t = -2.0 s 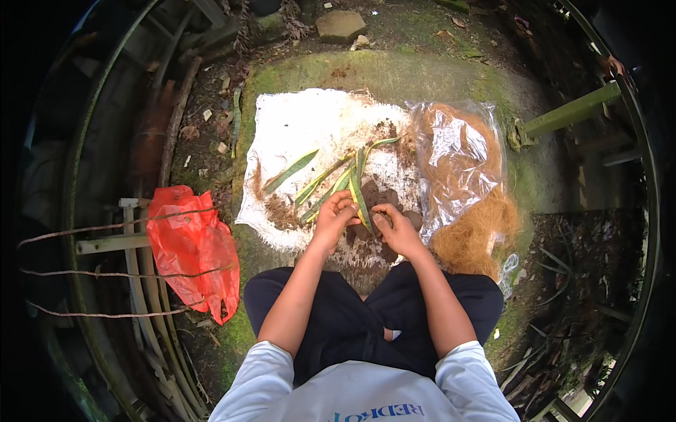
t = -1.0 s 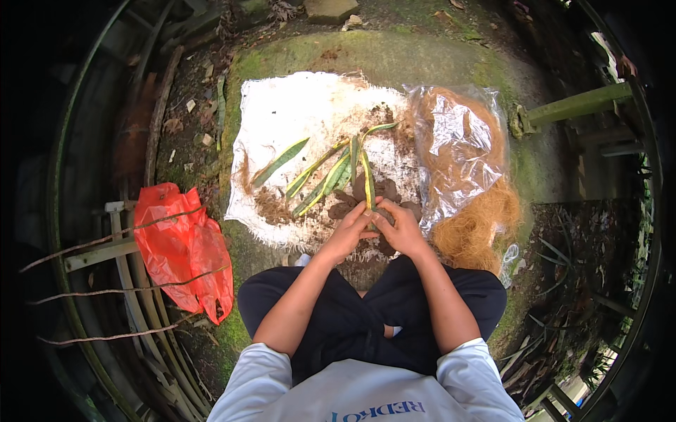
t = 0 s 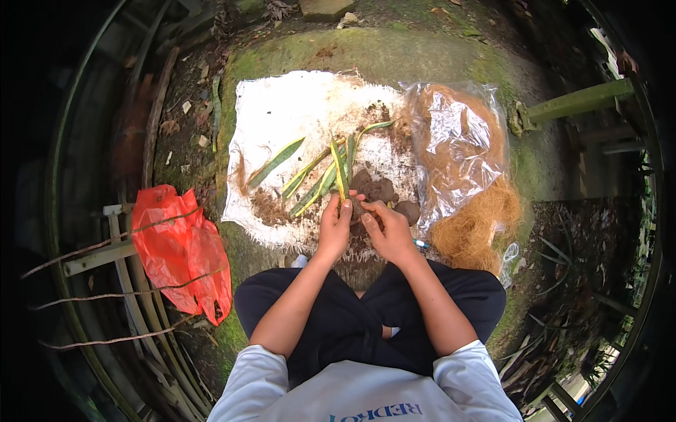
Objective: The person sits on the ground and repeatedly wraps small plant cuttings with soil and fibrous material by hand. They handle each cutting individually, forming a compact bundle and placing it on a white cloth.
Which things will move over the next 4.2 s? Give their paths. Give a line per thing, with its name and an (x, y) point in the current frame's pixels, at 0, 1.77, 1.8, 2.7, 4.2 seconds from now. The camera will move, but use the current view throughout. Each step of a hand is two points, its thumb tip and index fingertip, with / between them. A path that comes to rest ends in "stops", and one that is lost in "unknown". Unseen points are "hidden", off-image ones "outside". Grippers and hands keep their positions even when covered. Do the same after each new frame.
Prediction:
yellow-edged leaf cutting with soil ball: (343, 190) (336, 205) (336, 205) (348, 199) (344, 200)
left hand: (348, 200)/(355, 193) (316, 197)/(345, 214) (316, 197)/(345, 215) (336, 197)/(358, 195) (334, 196)/(346, 205)

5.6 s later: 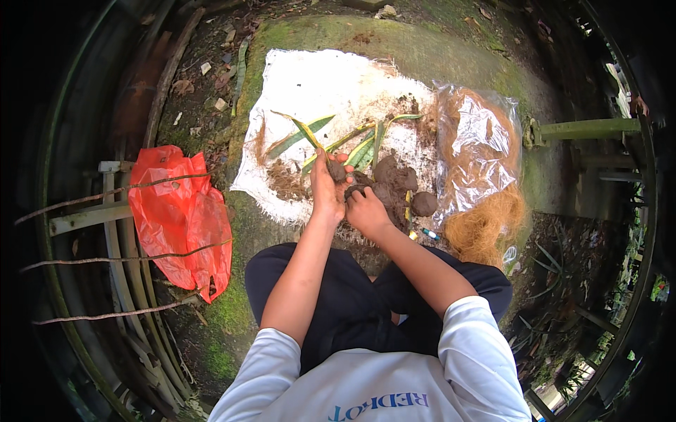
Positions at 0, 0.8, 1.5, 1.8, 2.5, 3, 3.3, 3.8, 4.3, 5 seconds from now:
yellow-edged leaf cutting with soil ball: (325, 156) (358, 157) (379, 176) (375, 176) (353, 168) (367, 174) (377, 181) (371, 179) (365, 174) (365, 171)
left hand: (317, 150)/(330, 160) (361, 153)/(369, 164) (392, 195)/(380, 185) (385, 190)/(373, 186) (369, 178)/(359, 181) (374, 189)/(364, 184) (391, 199)/(381, 189) (379, 198)/(369, 185) (357, 170)/(371, 176) (365, 171)/(374, 180)
right hand: (353, 211)/(354, 209) (417, 169)/(416, 170) (420, 176)/(412, 174) (429, 175)/(421, 176) (390, 193)/(387, 183) (417, 177)/(412, 171) (400, 184)/(398, 175) (444, 170)/(446, 167) (380, 193)/(380, 187) (395, 185)/(392, 181)

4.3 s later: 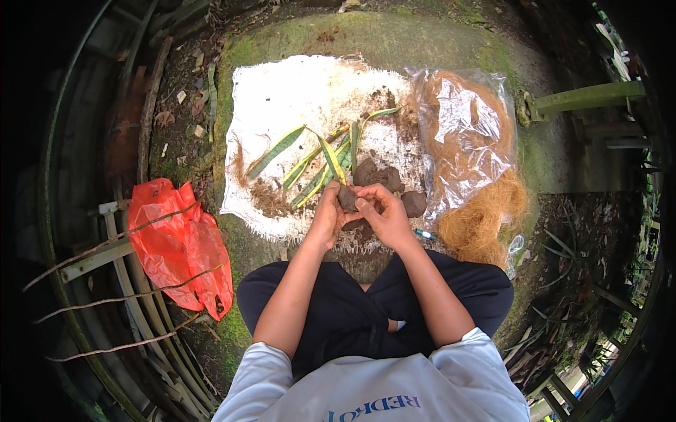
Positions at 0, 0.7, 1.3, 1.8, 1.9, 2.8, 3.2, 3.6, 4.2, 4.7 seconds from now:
yellow-edged leaf cutting with soil ball: (342, 184) (342, 180) (343, 185) (349, 190) (350, 190) (382, 182) (380, 182) (381, 180) (391, 184) (383, 186)
left hand: (334, 180)/(351, 183) (341, 180)/(354, 187) (335, 181)/(354, 188) (341, 191)/(356, 198) (341, 190)/(357, 197) (350, 187)/(361, 181) (354, 191)/(364, 194) (355, 192)/(361, 193) (358, 193)/(364, 192) (383, 221)/(377, 191)
right hand: (359, 202)/(359, 195) (374, 191)/(371, 188) (350, 217)/(349, 206) (351, 217)/(359, 192) (351, 217)/(360, 190) (367, 207)/(370, 182) (369, 198)/(369, 189) (373, 193)/(368, 188) (409, 175)/(392, 196) (409, 173)/(383, 187)

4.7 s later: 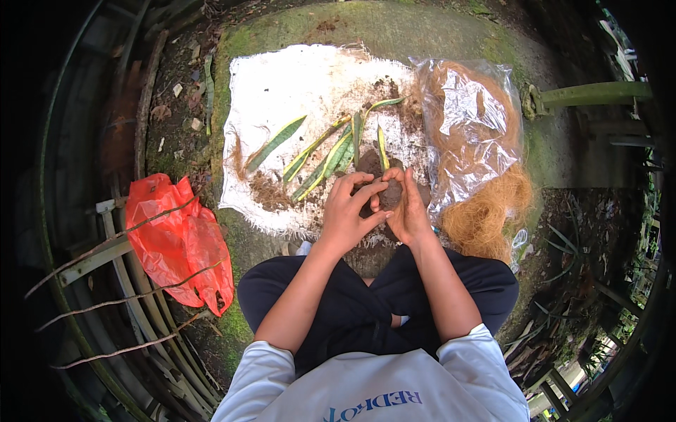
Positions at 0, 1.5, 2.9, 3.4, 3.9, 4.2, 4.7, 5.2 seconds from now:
yellow-edged leaf cutting with soil ball: (388, 179) (367, 174) (356, 227) (338, 253) (309, 277) (331, 258) (350, 257) (356, 253)
left hand: (387, 215)/(381, 185) (371, 204)/(362, 173) (351, 216)/(364, 215) (332, 251)/(344, 245) (299, 276)/(317, 264) (322, 254)/(340, 245) (343, 254)/(360, 249) (351, 253)/(363, 245)
right hand: (415, 166)/(388, 180) (374, 184)/(368, 172) (367, 258)/(370, 230) (357, 281)/(353, 255) (333, 301)/(326, 279) (345, 288)/(342, 263) (355, 294)/(360, 266) (362, 286)/(365, 260)

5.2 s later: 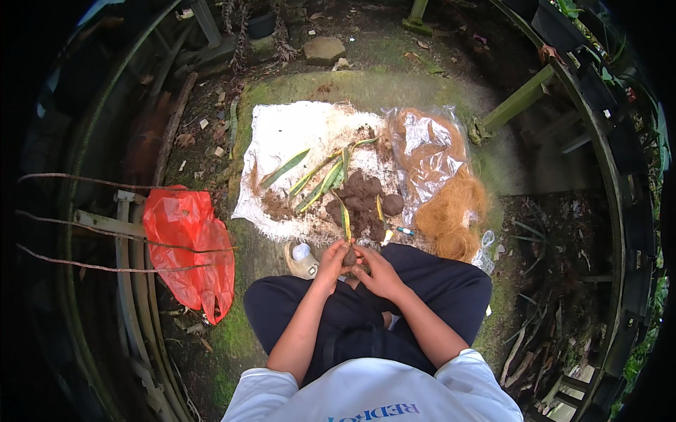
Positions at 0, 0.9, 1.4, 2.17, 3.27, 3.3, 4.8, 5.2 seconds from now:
yellow-edged leaf cutting with soil ball: (349, 244) (354, 230) (381, 215) (389, 213) (390, 218) (390, 217) (355, 228) (357, 231)
left hand: (345, 245)/(354, 241) (341, 233)/(349, 236) (315, 243)/(315, 235) (310, 234)/(310, 234) (348, 263)/(346, 254) (348, 262)/(346, 252) (350, 228)/(361, 235) (349, 232)/(360, 240)
right hand: (356, 270)/(357, 247) (355, 243)/(354, 240) (379, 225)/(373, 227) (388, 220)/(381, 223) (389, 225)/(384, 225) (388, 225)/(383, 225) (356, 257)/(360, 233) (354, 257)/(356, 239)

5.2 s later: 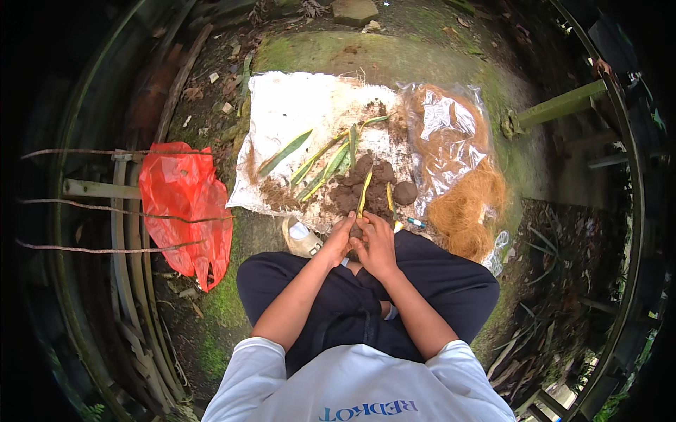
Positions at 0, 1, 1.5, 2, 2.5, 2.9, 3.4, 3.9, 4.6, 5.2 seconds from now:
yellow-edged leaf cutting with soil ball: (360, 212) (351, 212) (358, 217) (326, 201) (335, 194) (342, 206) (360, 220) (369, 224) (342, 227) (342, 219)
left hand: (352, 212)/(363, 221) (344, 207)/(359, 217) (350, 214)/(361, 226) (325, 204)/(334, 198) (337, 198)/(340, 194) (356, 216)/(357, 209) (377, 236)/(370, 228) (384, 248)/(378, 234) (359, 246)/(354, 233) (356, 230)/(354, 225)
right hand: (354, 241)/(358, 220) (356, 237)/(358, 218) (354, 238)/(368, 220) (370, 227)/(380, 209) (374, 202)/(371, 187) (409, 221)/(401, 211) (376, 242)/(378, 235) (390, 231)/(390, 242) (415, 221)/(408, 226) (359, 243)/(367, 229)

